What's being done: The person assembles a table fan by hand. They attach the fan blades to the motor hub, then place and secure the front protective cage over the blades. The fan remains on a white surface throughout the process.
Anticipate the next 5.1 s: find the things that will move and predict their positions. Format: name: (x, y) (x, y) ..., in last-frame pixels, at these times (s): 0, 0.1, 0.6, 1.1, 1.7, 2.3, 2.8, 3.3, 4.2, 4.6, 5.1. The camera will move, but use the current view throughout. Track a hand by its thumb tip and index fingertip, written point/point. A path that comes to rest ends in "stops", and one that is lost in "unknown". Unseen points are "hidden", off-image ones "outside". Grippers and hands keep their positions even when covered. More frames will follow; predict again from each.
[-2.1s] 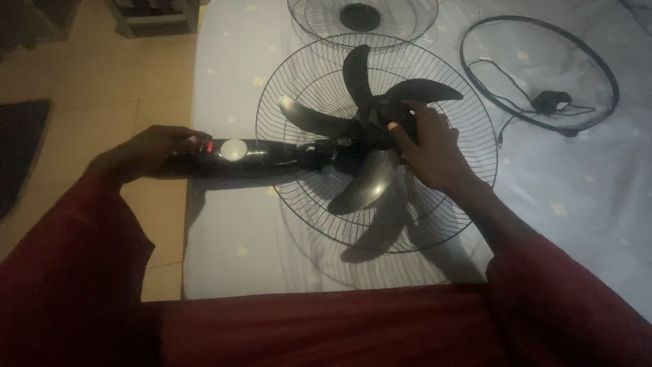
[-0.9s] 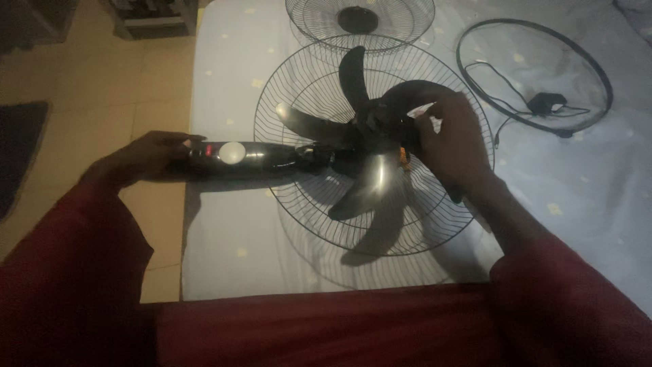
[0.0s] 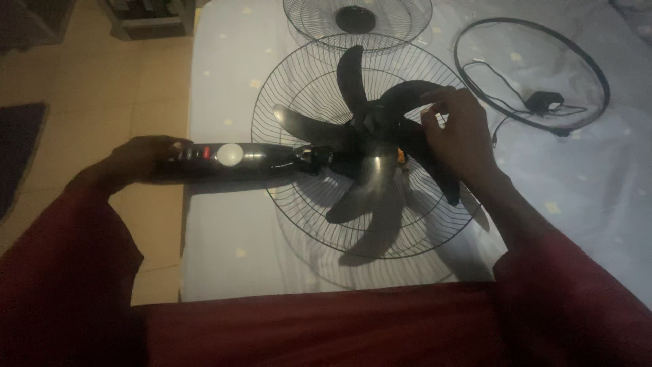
black plastic retaining ring: (531, 75) (531, 75) (531, 75) (531, 75) (531, 75) (531, 75) (531, 75) (536, 74) (599, 9) (434, 77) (389, 101)
left hand: (189, 154)/(195, 155) (195, 163)/(195, 155) (186, 141)/(189, 149) (255, 116)/(245, 91) (319, 119)/(312, 87) (278, 110)/(257, 84) (274, 104)/(259, 85) (276, 97)/(260, 78) (276, 98)/(256, 73) (317, 80)/(329, 96) (307, 106)/(313, 107)
right hand: (426, 115)/(427, 98) (425, 115)/(428, 100) (425, 120)/(424, 101) (425, 116)/(420, 75) (444, 129)/(439, 130) (459, 126)/(449, 122) (530, 137)/(536, 130) (536, 159)/(542, 133) (591, 77)/(583, 82) (514, 131)/(512, 133) (517, 165)/(535, 147)

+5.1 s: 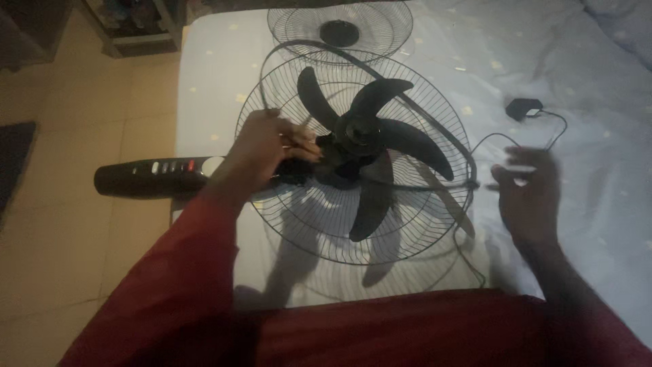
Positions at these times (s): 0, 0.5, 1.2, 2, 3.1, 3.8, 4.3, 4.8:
front wire grille with black logo cap: (339, 33) (339, 33) (339, 33) (339, 33) (335, 12) (341, 7) (358, 91) (368, 137)
black plastic retaining ring: (367, 115) (364, 125) (357, 167) (363, 228) stops
left hand: (290, 120)/(297, 121) (262, 135)/(249, 108) (243, 179)/(245, 169) (240, 120)/(239, 87) (262, 134)/(248, 103) (281, 109)/(262, 101) (235, 104)/(246, 105) (239, 137)/(246, 132)
right hand: (496, 170)/(512, 151) (475, 141)/(467, 138) (482, 180)/(468, 159) (440, 42)/(430, 46) (390, 30)/outside (441, 25)/(466, 7) (471, 122)/(465, 119) (468, 151)/(458, 155)

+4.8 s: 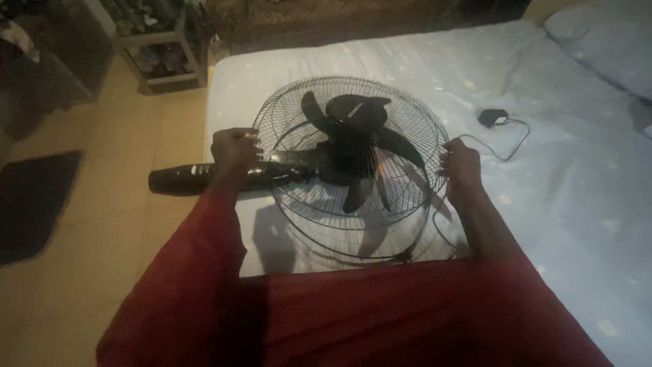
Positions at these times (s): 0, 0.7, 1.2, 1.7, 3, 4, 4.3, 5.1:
left hand: (249, 137)/(255, 133) (240, 142)/(242, 130) (240, 143)/(245, 129) (243, 143)/(249, 129) (252, 131)/(255, 132) (246, 126)/(251, 115) (235, 143)/(234, 138) (242, 144)/(241, 133)
right hand: (450, 143)/(443, 148) (452, 154)/(448, 157) (455, 156)/(447, 147) (458, 157)/(451, 149) (427, 163)/(444, 143) (433, 152)/(444, 141) (446, 156)/(452, 143) (459, 154)/(447, 145)

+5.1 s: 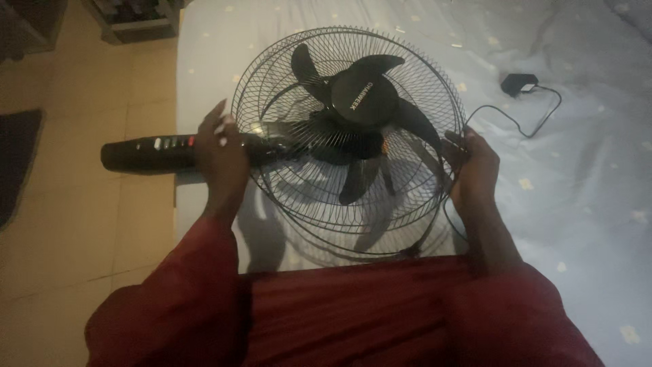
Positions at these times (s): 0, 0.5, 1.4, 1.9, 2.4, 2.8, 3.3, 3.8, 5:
left hand: (228, 122)/(227, 109) (245, 96)/(237, 84) (258, 97)/(238, 90) (247, 91)/(247, 91) (255, 92)/(241, 82) stops
right hand: (473, 136)/(458, 125) (458, 123)/(453, 116) (455, 115)/(450, 113) (458, 118)/(451, 119) (451, 132)/(447, 118) (453, 127)/(448, 124) (453, 135)/(448, 128) (450, 126)/(449, 135) (449, 127)/(450, 133)

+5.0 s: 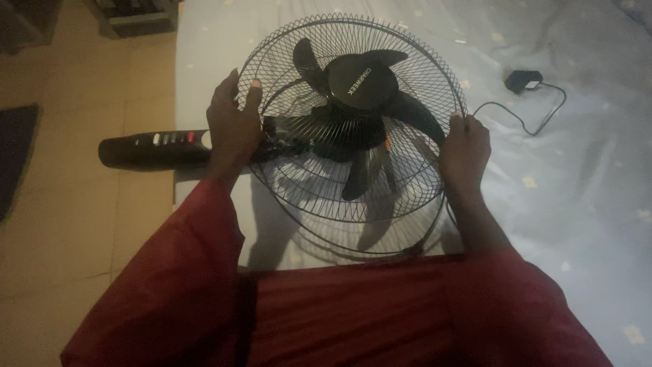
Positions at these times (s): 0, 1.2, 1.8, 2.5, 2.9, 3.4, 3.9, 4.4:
black plastic retaining ring: (350, 165) (350, 165) (350, 165) (354, 165) (356, 159) (356, 139) (355, 136) (353, 133)
left hand: (256, 82)/(235, 70) (257, 83)/(235, 72) (252, 84)/(230, 72) (242, 146)/(250, 144) (249, 151)/(256, 149) (233, 141)/(241, 137) (230, 151)/(237, 147) (225, 157)/(232, 144)
right hand: (452, 120)/(453, 126) (455, 112)/(453, 126) (460, 117)/(464, 117) (447, 176)/(452, 178) (453, 191)/(461, 185) (478, 145)/(471, 137) (470, 136)/(468, 130) (471, 135)/(469, 131)

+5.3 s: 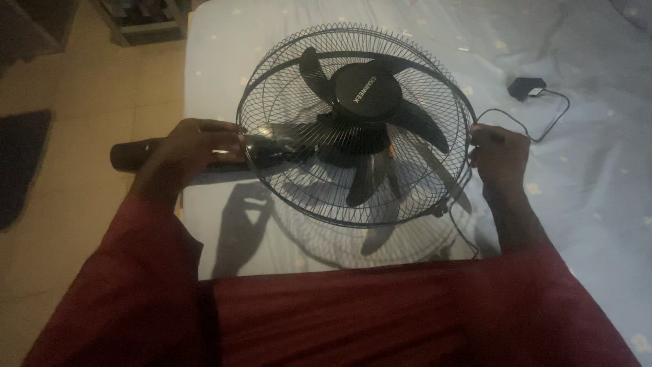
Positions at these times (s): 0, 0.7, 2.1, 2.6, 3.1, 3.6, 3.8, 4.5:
black plastic retaining ring: (358, 139) (354, 132) (370, 141) (354, 113) stops
left hand: (233, 137)/(238, 132) (240, 159)/(243, 148) (250, 189)/(264, 182) (229, 102)/(249, 105) (232, 87)/(240, 99) (232, 90)/(240, 100) (232, 89)/(240, 101) (236, 98)/(237, 106)
right hand: (474, 131)/(469, 129) (469, 132)/(465, 129) (482, 140)/(480, 127) (463, 117)/(463, 105) (462, 108)/(463, 97) (463, 107)/(462, 96) (461, 105)/(460, 94) (461, 109)/(458, 108)

